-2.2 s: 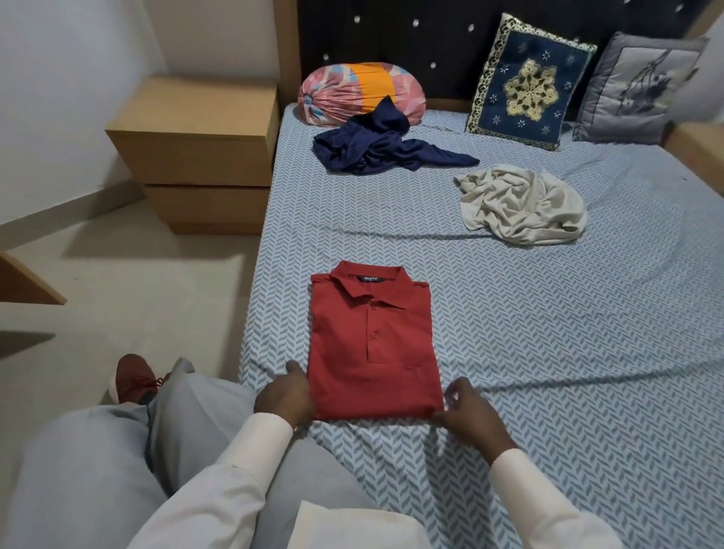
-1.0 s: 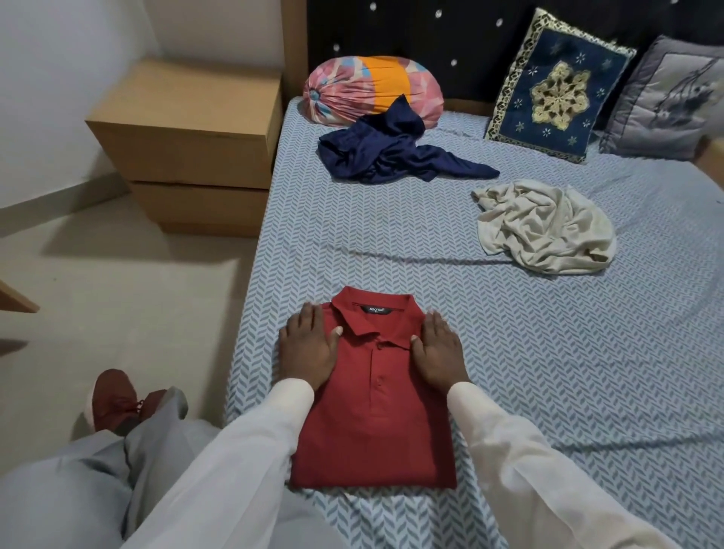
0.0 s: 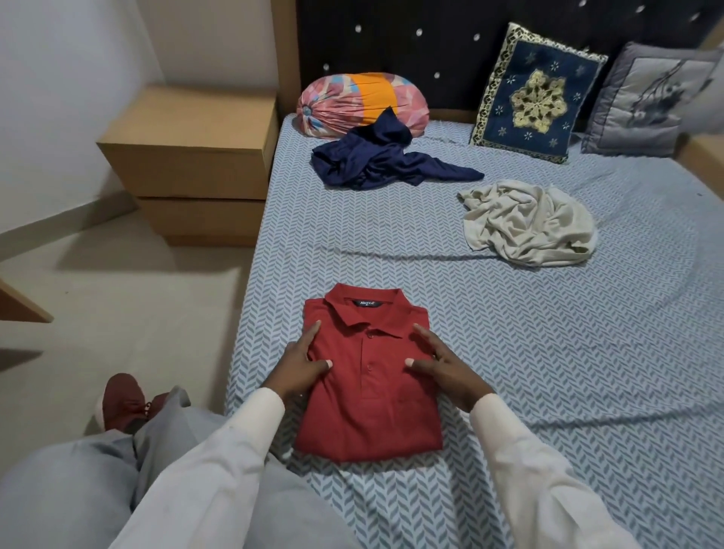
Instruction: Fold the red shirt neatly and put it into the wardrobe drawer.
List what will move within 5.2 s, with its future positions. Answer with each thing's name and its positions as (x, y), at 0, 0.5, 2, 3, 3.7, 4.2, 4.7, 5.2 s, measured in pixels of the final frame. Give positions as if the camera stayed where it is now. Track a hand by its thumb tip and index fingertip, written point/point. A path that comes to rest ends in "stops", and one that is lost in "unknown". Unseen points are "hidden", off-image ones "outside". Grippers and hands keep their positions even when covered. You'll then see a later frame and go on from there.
red polo shirt: (369, 374) (369, 379) (367, 374) outside hidden hidden hidden hidden
left hand: (332, 365)/(319, 323) (365, 344)/(343, 313) (333, 374)/(330, 326) outside unknown
right hand: (405, 364)/(409, 327) (398, 367)/(402, 331) (392, 378)/(400, 330) outside unknown

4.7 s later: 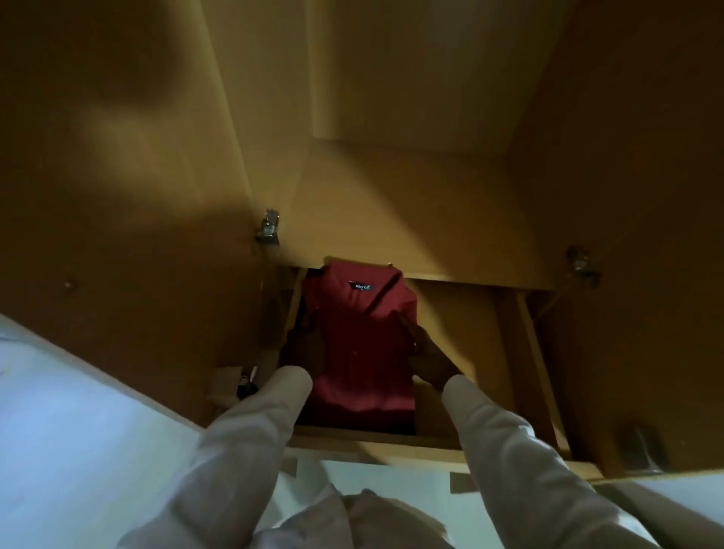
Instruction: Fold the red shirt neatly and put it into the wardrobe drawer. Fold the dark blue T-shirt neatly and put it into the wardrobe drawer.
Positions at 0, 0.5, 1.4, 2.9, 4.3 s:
red polo shirt: (361, 340) (358, 358) (358, 356) hidden hidden
left hand: (320, 344)/(311, 329) (337, 375)/(316, 360) (359, 377)/(334, 338) outside outside
right hand: (401, 361)/(394, 313) (386, 397)/(406, 347) (420, 411)/(430, 365) outside outside

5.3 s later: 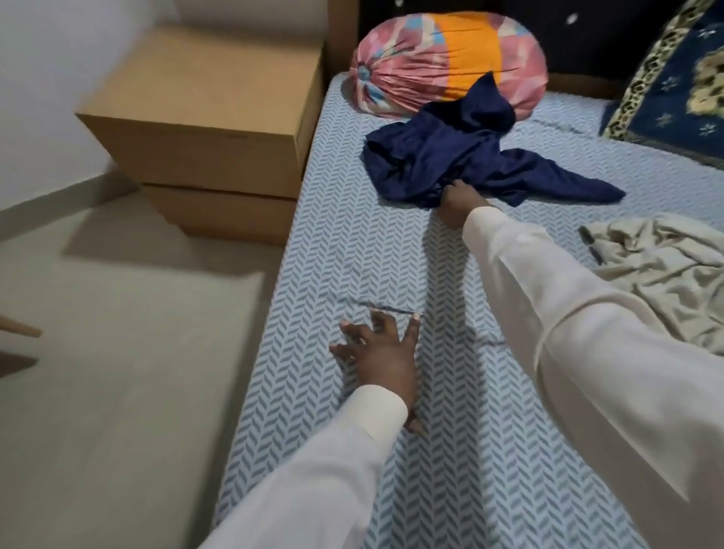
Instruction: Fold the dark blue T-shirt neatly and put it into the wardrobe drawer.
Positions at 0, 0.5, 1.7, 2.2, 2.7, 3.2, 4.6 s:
dark blue T-shirt: (458, 156) (451, 243) (445, 506) (444, 517) (451, 504) (449, 510) (492, 509)
left hand: (413, 418)/(413, 310) (413, 413)/(396, 317) outside outside outside outside (449, 548)/(466, 507)
right hand: (442, 203)/(444, 193) (465, 358)/(467, 365) outside outside outside outside outside

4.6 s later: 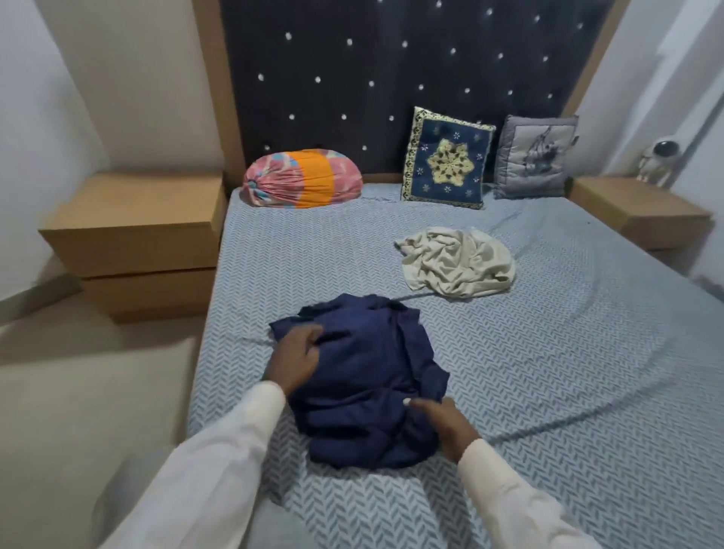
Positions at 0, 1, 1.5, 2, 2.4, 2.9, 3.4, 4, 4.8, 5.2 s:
dark blue T-shirt: (362, 379) (352, 357) (345, 352) (334, 353) (348, 354) (344, 354) (349, 351) (330, 143) (324, 313) (324, 355)
left hand: (316, 352)/(324, 340) (297, 395)/(280, 368) (281, 366)/(284, 356) (232, 382)/(250, 369) (270, 392)/(275, 374) (251, 410)/(246, 393) (234, 377)/(240, 389) (181, 133)/(187, 95) (204, 425)/(211, 420) (205, 445)/(213, 426)
right hand: (398, 402)/(410, 397) (382, 407)/(395, 391) (386, 355)/(396, 365) (385, 396)/(379, 399) (421, 351)/(416, 340) (393, 368)/(391, 364) (404, 366)/(402, 356) (437, 144)/(433, 114) (434, 384)/(433, 371) (452, 410)/(448, 408)

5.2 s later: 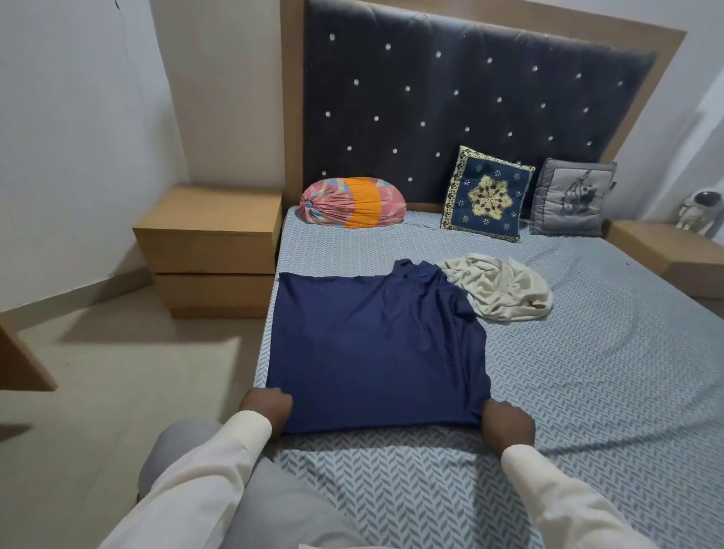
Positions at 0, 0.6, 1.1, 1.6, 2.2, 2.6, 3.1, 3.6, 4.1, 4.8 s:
dark blue T-shirt: (379, 351) (374, 375) (374, 370) (372, 375) (372, 384) (377, 395) (374, 398) (375, 390) stops
left hand: (274, 416)/(279, 403) (322, 438)/(314, 415) (377, 451)/(371, 393) (385, 437)/(373, 382) (392, 393)/(372, 365) (405, 389)/(391, 343) (404, 362)/(389, 333) (364, 329)/(349, 325) (328, 295)/(323, 282) (386, 331)/(375, 322)
right hand: (496, 415)/(490, 414) (478, 456)/(501, 462) (536, 446)/(538, 450) (514, 412)/(522, 421) (505, 387)/(514, 391) (513, 354)/(523, 361) (498, 331)/(501, 331) (399, 318)/(394, 315) (392, 296)/(395, 282) (392, 298)/(394, 282)

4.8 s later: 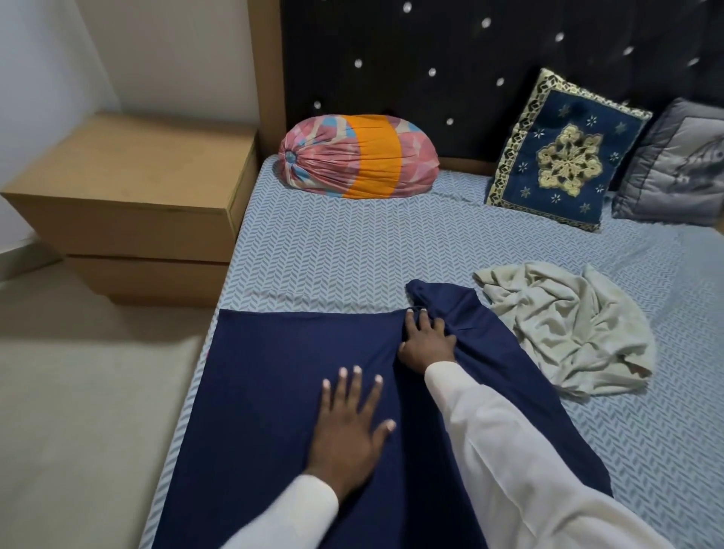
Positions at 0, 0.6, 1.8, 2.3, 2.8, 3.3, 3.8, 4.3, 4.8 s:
dark blue T-shirt: (368, 436) (370, 438) outside outside outside (395, 534) (394, 462) (391, 475) (387, 451)
left hand: (389, 425)/(373, 392) (405, 454)/(383, 421) outside outside outside outside (168, 521)/(164, 518) outside outside
right hand: (404, 344)/(410, 311) (539, 360)/(539, 372) outside outside outside outside (479, 503)/(477, 506) outside (597, 492)/(605, 471)

